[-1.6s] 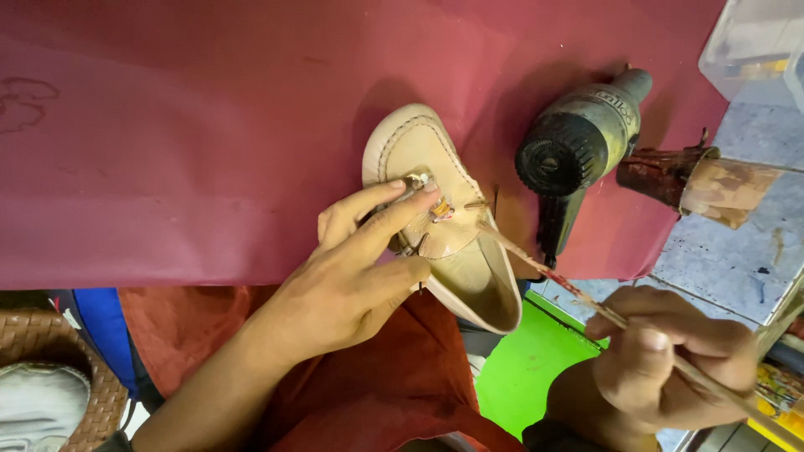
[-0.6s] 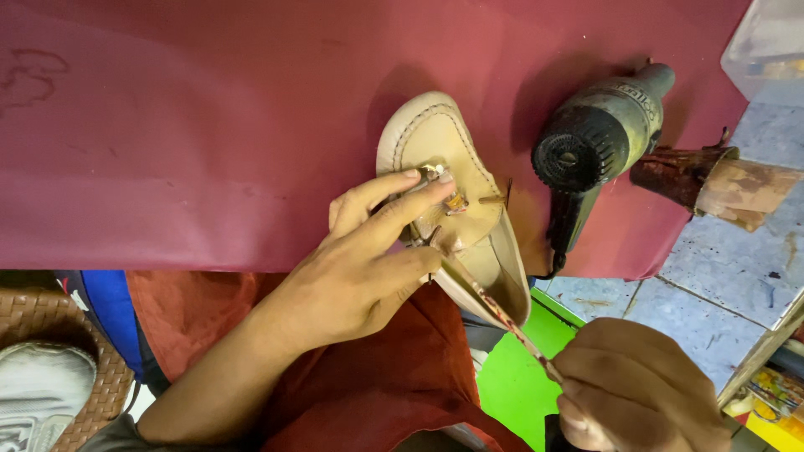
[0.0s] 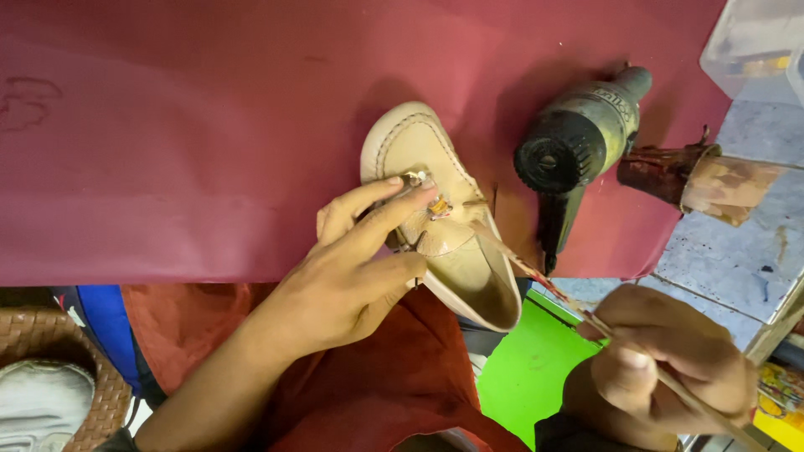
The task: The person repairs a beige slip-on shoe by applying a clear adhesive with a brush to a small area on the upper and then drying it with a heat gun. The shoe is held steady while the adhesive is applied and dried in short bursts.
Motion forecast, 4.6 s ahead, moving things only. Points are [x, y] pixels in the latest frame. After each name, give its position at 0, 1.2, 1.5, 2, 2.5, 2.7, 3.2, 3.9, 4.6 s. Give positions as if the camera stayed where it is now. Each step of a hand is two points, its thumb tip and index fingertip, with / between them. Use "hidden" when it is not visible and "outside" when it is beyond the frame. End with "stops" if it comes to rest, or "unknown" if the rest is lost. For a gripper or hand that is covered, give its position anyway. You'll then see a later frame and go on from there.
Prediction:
beige slip-on shoe: [443, 220] [502, 273] [467, 258] [468, 256] [447, 258] [445, 253] [441, 264] [428, 268] [424, 267]
thin wooden brush: [622, 344] outside outside outside stops
black heat gun: [582, 138] [582, 138] [582, 138] [582, 126] [656, 144] outside outside outside [632, 358]
left hand: [410, 263]/[414, 273] [462, 307]/[446, 289] [421, 272]/[404, 264] [415, 262]/[418, 261] [402, 268]/[406, 271] [400, 263]/[406, 264] [399, 255]/[403, 261] [393, 248]/[395, 257] [394, 251]/[395, 258]
right hand: [631, 349]/[622, 342] outside/[796, 237] [733, 191]/[753, 207] [532, 204]/[563, 182] [594, 202]/[617, 195] [749, 397]/[714, 322] outside outside/[626, 438] [666, 446]/[618, 431]

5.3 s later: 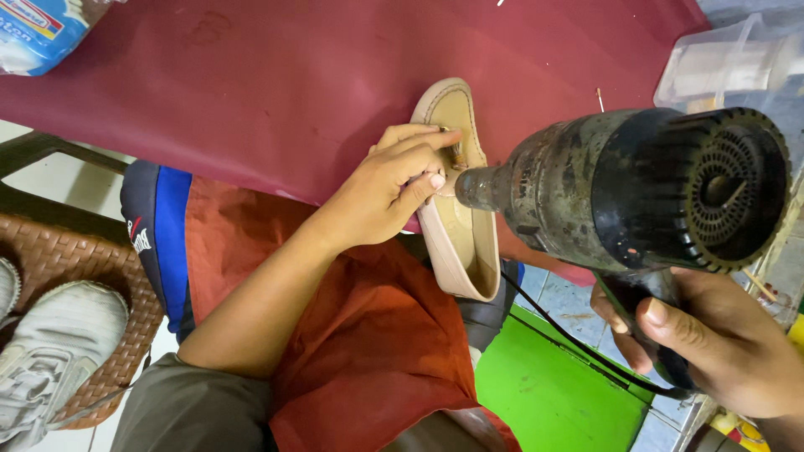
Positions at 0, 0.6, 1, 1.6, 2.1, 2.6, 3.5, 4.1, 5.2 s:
black heat gun: [609, 191] [627, 168] [619, 183] [633, 166] [625, 175] [618, 176] [609, 179] [652, 148] [645, 159]
right hand: [645, 306]/[602, 318] [663, 289]/[631, 313] [660, 301]/[633, 335] [679, 288]/[645, 313] [672, 299]/[618, 294] [670, 298]/[619, 286] [662, 302]/[625, 304] [697, 259]/[630, 255] [684, 279]/[629, 275]

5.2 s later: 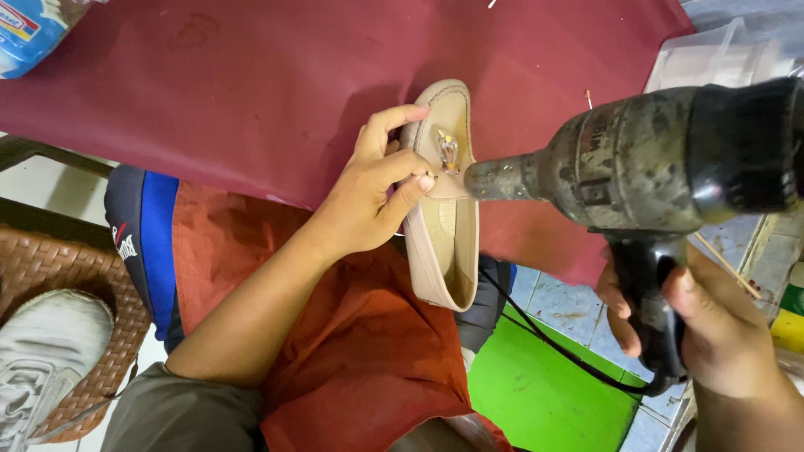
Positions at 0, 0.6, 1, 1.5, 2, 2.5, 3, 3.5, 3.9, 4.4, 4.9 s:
beige slip-on shoe: [441, 197] [441, 200] [440, 199] [440, 198] [438, 198] [452, 207] [448, 214] [455, 214] stops
black heat gun: [641, 163] [614, 162] [618, 165] [644, 165] [641, 179] [655, 186] [617, 184] [655, 205] [667, 220] [648, 221] [655, 200]
left hand: [424, 178]/[425, 191] [424, 180]/[426, 198] [424, 182]/[426, 199] [423, 182]/[433, 195] [424, 183]/[434, 190] [428, 183]/[429, 189] [416, 189]/[424, 183] [423, 201]/[412, 206] [424, 195]/[416, 199] [422, 195]/[419, 200] [425, 197]/[416, 208]
right hand: [677, 281]/[623, 277] [647, 288]/[598, 305] [652, 285]/[608, 303] [680, 284]/[628, 266] [671, 292]/[621, 294] [668, 308]/[621, 283] [622, 279]/[584, 281] [645, 295]/[612, 317] [659, 309]/[624, 327] [636, 307]/[601, 325] [640, 288]/[608, 309]

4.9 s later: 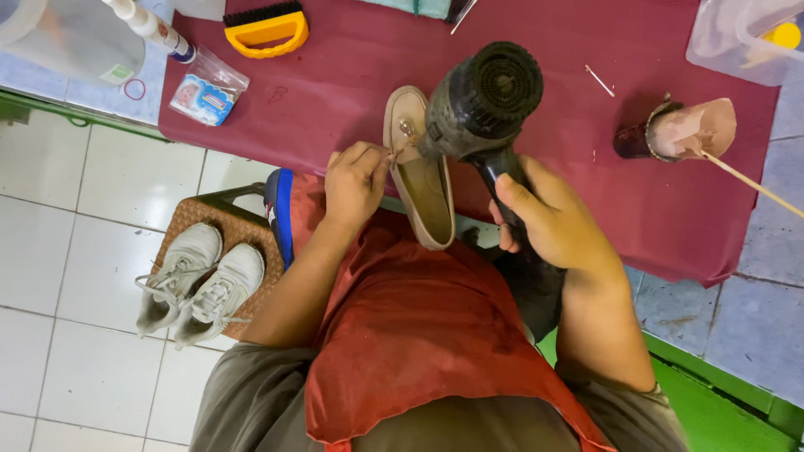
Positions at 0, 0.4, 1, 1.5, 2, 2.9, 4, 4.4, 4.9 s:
black heat gun: [481, 109] [483, 106] [428, 108] [446, 107] [464, 106] [438, 111] [438, 104] [428, 110] [459, 110]
right hand: [495, 175]/[495, 203] [493, 170]/[493, 196] [448, 171]/[456, 197] [463, 172]/[468, 201] [481, 173]/[483, 201] [455, 173]/[465, 203] [457, 164]/[466, 195] [445, 172]/[463, 207] [476, 174]/[481, 200]

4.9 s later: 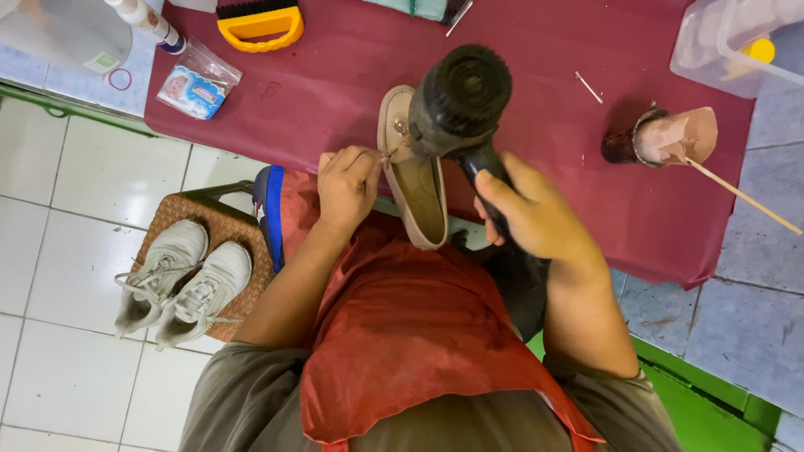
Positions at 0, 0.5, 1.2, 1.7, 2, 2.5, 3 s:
black heat gun: [457, 109] [441, 109] [444, 113] [473, 97] [439, 106] [417, 105] [447, 111]
right hand: [473, 172]/[477, 199] [454, 169]/[467, 202] [460, 175]/[471, 213] [481, 160]/[481, 198] [459, 170]/[465, 197] [435, 166]/[451, 204] [464, 175]/[471, 203]

